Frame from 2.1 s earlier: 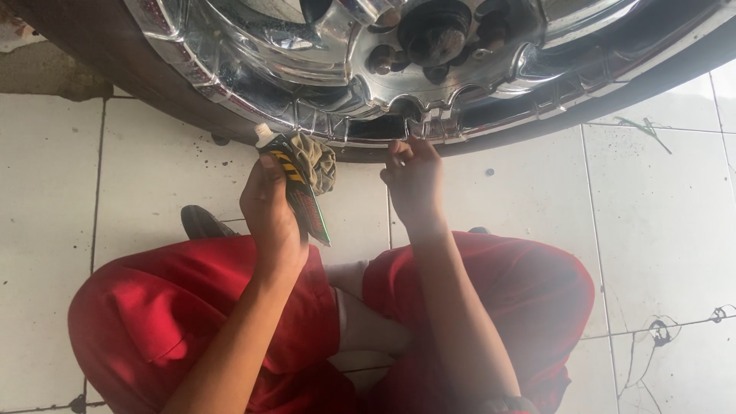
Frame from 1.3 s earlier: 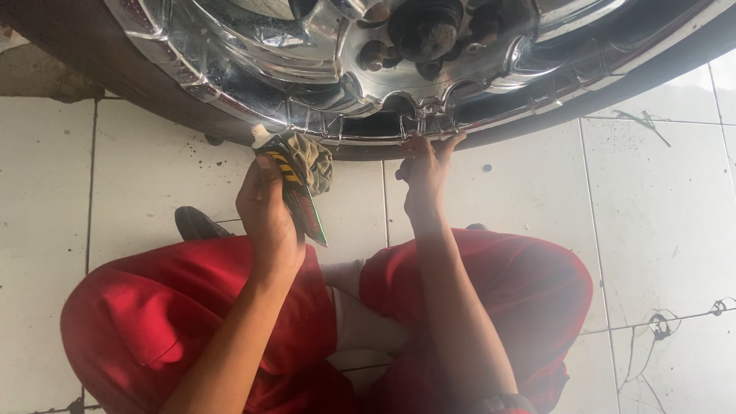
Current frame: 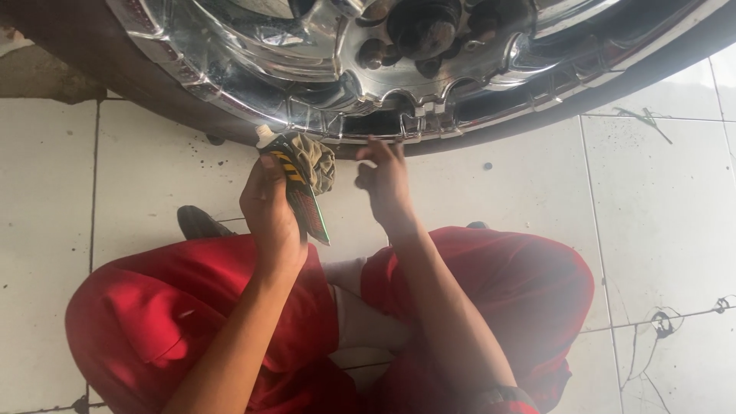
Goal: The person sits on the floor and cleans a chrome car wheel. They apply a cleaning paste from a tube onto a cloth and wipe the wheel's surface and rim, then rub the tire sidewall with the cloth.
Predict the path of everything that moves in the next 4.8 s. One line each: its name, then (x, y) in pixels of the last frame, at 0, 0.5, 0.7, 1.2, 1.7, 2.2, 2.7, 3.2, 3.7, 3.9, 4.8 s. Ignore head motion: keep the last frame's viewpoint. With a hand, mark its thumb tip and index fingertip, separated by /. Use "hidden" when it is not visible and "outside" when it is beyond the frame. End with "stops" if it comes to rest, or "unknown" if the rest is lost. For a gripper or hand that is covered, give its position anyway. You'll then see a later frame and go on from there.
green and black polish tube: (294, 184) (288, 180) (287, 181) (283, 178) (285, 177) (286, 179) (288, 178) (290, 177) (331, 196) (343, 207) (378, 245)
crumpled khaki cloth: (314, 161) (310, 159) (310, 160) (304, 155) (307, 155) (308, 156) (310, 157) (313, 157) (354, 176) (366, 196) (445, 162)
left hand: (265, 157)/(298, 155) (257, 155)/(295, 147) (254, 158)/(289, 151) (251, 154)/(286, 150) (254, 154)/(289, 147) (257, 153)/(289, 150) (258, 155)/(291, 152) (260, 153)/(294, 150) (314, 161)/(336, 169) (330, 173)/(352, 179) (373, 236)/(365, 230)
right hand: (374, 143)/(373, 139) (359, 130)/(332, 154) (369, 123)/(340, 151) (411, 128)/(390, 137) (378, 120)/(359, 141) (412, 147)/(433, 145) (415, 131)/(444, 128) (365, 130)/(355, 148) (375, 160)/(351, 156) (374, 190)/(354, 178) (444, 164)/(452, 165)

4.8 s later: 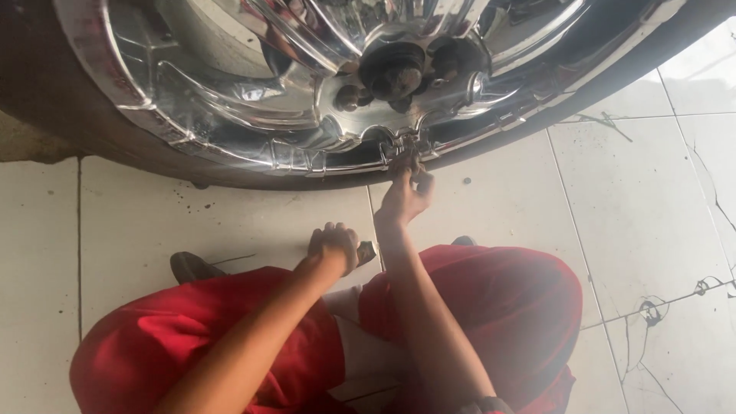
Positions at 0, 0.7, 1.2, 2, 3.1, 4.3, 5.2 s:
green and black polish tube: (361, 254) (331, 264) stops
crumpled khaki cloth: (412, 164) (380, 171) (361, 175) (315, 169) (359, 171) (318, 175) (407, 158)
left hand: (355, 247)/(347, 242) (15, 154)/outside outside outside outside outside (24, 154)/outside
right hand: (412, 167)/(419, 166) (375, 165)/(380, 169) (349, 166)/(347, 165) (313, 168)/(316, 172) (356, 166)/(359, 164) (312, 171)/(316, 177) (412, 151)/(410, 155)

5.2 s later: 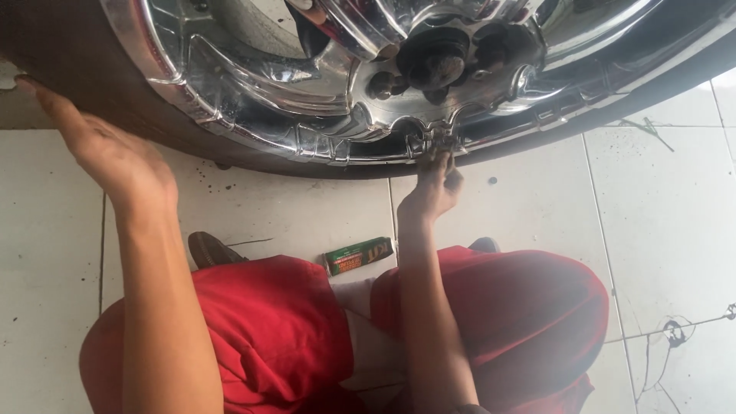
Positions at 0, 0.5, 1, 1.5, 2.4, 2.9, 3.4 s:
crumpled khaki cloth: (442, 159) (478, 169) (473, 165) (437, 178) (484, 175) (436, 183) (429, 184)
left hand: (64, 123)/(33, 83) (66, 124)/(33, 98) (66, 126)/(31, 100) (51, 122)/(18, 91) (80, 149)/(56, 103) (86, 148)/(62, 107) (79, 150)/(57, 107)
right hand: (448, 152)/(445, 156) (472, 161)/(476, 160) (468, 158)/(478, 158) (442, 164)/(446, 167) (478, 164)/(482, 162) (437, 171)/(437, 179) (436, 171)/(429, 174)

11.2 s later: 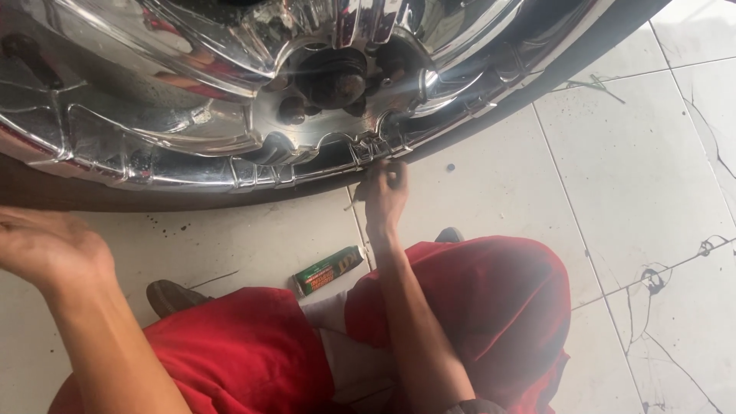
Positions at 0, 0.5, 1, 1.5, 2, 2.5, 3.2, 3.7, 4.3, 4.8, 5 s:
crumpled khaki cloth: (379, 181) (391, 171) (395, 173) (349, 192) (328, 195) (321, 196) (304, 201) (317, 190) (302, 201) (281, 194) (318, 213)
right hand: (381, 161)/(379, 168) (389, 158)/(386, 164) (399, 159)/(402, 165) (349, 179)/(351, 185) (338, 181)/(340, 183) (334, 179)/(334, 183) (315, 178)/(318, 188) (297, 190)/(310, 190) (294, 206)/(292, 187) (287, 209)/(275, 185) (311, 214)/(305, 196)

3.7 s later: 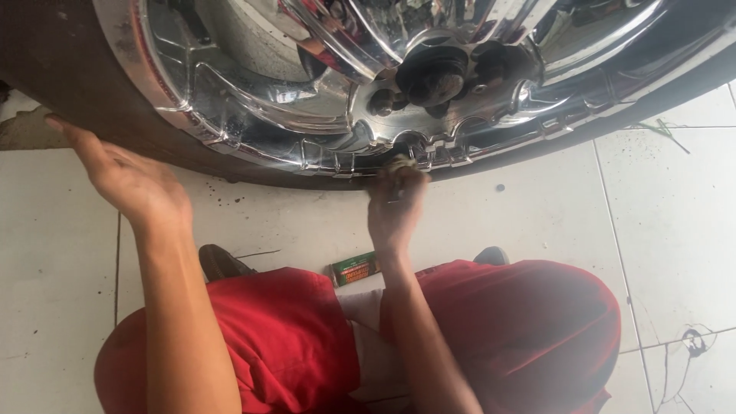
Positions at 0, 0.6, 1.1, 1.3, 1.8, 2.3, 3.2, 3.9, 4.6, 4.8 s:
crumpled khaki cloth: (397, 176) (381, 184) (364, 174) (392, 198) (345, 187) (387, 182) (354, 193) (357, 184) (330, 213) (322, 227)
left hand: (80, 150)/(55, 120) (77, 144)/(57, 120) (81, 144)/(59, 117) (71, 143)/(57, 110) (76, 143)/(58, 108) (80, 144)/(60, 120) (79, 143)/(61, 117) (81, 146)/(52, 120) (93, 137)/(92, 101) (167, 159)/(142, 133)
right hand: (378, 174)/(389, 175) (372, 188)/(375, 169) (367, 189)/(359, 165) (385, 198)/(381, 181) (322, 187)/(363, 172) (366, 176)/(406, 171) (325, 201)/(356, 185) (342, 189)/(372, 175) (321, 224)/(322, 202) (320, 237)/(316, 217)

